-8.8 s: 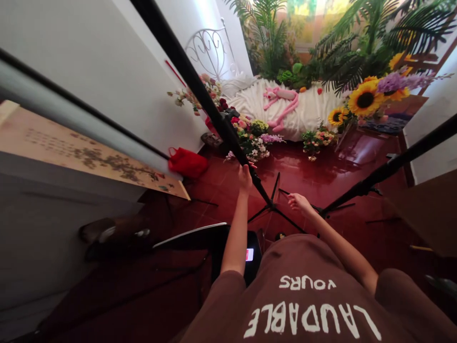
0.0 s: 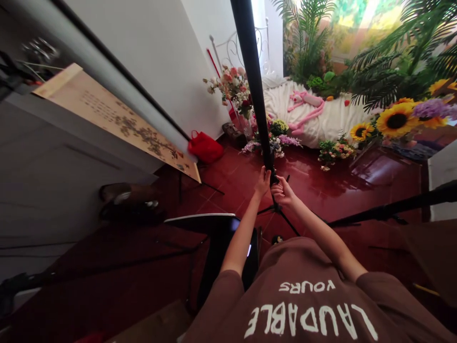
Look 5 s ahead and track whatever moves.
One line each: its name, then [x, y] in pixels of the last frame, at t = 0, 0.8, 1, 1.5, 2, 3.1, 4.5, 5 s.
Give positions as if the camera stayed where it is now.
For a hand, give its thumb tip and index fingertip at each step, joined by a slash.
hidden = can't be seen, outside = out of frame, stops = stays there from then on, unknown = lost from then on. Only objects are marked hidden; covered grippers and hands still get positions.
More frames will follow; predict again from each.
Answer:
black telescopic light stand: [264, 135] [263, 132] [263, 132] [262, 131] [263, 135] [267, 150] stops
black telescopic light stand: [389, 209] [389, 209] [389, 209] [389, 209] [389, 209] [389, 209] [438, 185] [437, 183]
right hand: [277, 177]/[283, 187] [274, 182]/[281, 183] [274, 182]/[281, 183] [279, 176]/[275, 185] [274, 181]/[282, 185] [356, 228]/[360, 234] unknown

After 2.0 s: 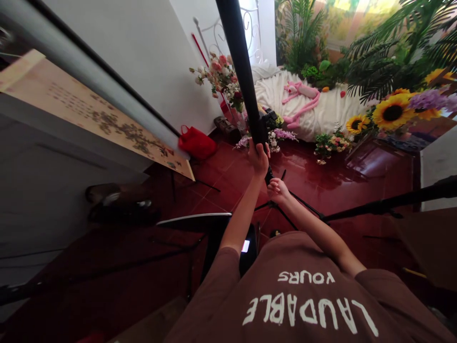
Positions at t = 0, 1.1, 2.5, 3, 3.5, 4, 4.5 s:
black telescopic light stand: [257, 131] [262, 148] stops
black telescopic light stand: [386, 205] [386, 205] [445, 182] [450, 182] outside outside [447, 190]
left hand: [257, 143]/[264, 143] [304, 202]/[303, 205] [396, 205]/[391, 205] [397, 206]/[391, 205] [398, 206]/[392, 206] [394, 212]/[391, 203] [397, 211]/[392, 205]
right hand: [271, 180]/[279, 183] [353, 223]/[357, 229] unknown

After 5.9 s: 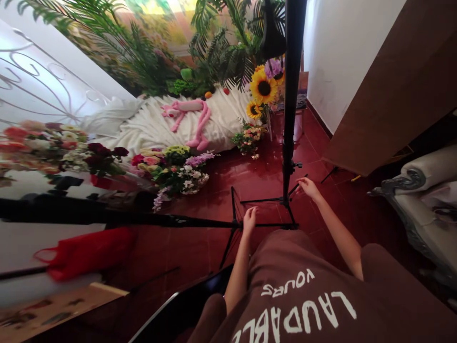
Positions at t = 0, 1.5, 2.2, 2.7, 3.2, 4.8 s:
black telescopic light stand: [136, 218] [106, 198] [104, 196] [96, 200] [106, 201] [121, 216]
left hand: [256, 206]/[256, 208] [136, 225]/[160, 215] [142, 223]/[160, 213] [131, 227]/[159, 211] [131, 231]/[163, 211] [233, 216]/[232, 215]
right hand: [298, 182]/[297, 182] [169, 221]/[189, 225] [103, 241]/[84, 213] [75, 228]/[53, 206] [120, 238]/[106, 212] unknown

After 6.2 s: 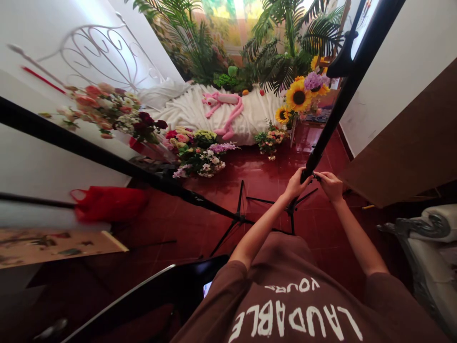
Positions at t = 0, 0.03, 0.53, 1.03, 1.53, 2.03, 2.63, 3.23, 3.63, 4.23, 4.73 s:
black telescopic light stand: [157, 182] [157, 182] [157, 182] [157, 182] [157, 182] [157, 182] [157, 182] [157, 182] [139, 164] [140, 164] [131, 166]
black telescopic light stand: [320, 146] [320, 146] [326, 138] [329, 135] [327, 138] [322, 144] [298, 174] stops
left hand: [312, 177]/[309, 169] [312, 177]/[309, 169] [320, 158]/[316, 150] [324, 138]/[325, 135] [324, 146]/[324, 144] [309, 179]/[308, 169] [217, 196]/[224, 196] [172, 197]/[177, 192] [177, 194]/[187, 190] [179, 195]/[184, 192] [134, 179]/[150, 175]
right hand: [318, 178]/[314, 173] [319, 178]/[314, 172] [317, 183]/[320, 174] [320, 174]/[317, 187] [317, 177]/[326, 180] [316, 185]/[311, 183] [287, 199]/[282, 199] [241, 204]/[238, 206] [193, 199]/[200, 204] [197, 206]/[201, 206] [190, 205]/[204, 206]

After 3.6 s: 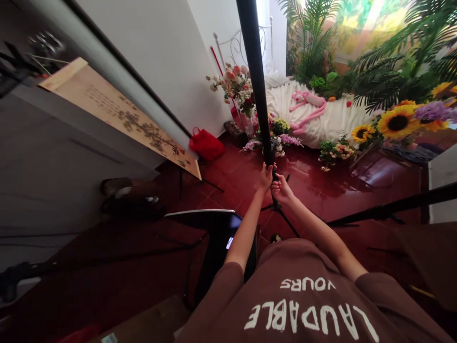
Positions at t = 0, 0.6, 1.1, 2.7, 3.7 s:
black telescopic light stand: [265, 133] [266, 134] [266, 134] [265, 143] [265, 143]
black telescopic light stand: [389, 208] [389, 208] [389, 208] [389, 208] [453, 186]
left hand: [271, 165]/[273, 165] [272, 167]/[271, 166] [268, 144]/[270, 145] [286, 193]/[285, 190] [410, 207]/[405, 209]
right hand: [276, 175]/[279, 181] [275, 181]/[279, 183] [275, 178]/[281, 184] [339, 217]/[341, 218] [406, 216]/[399, 227]

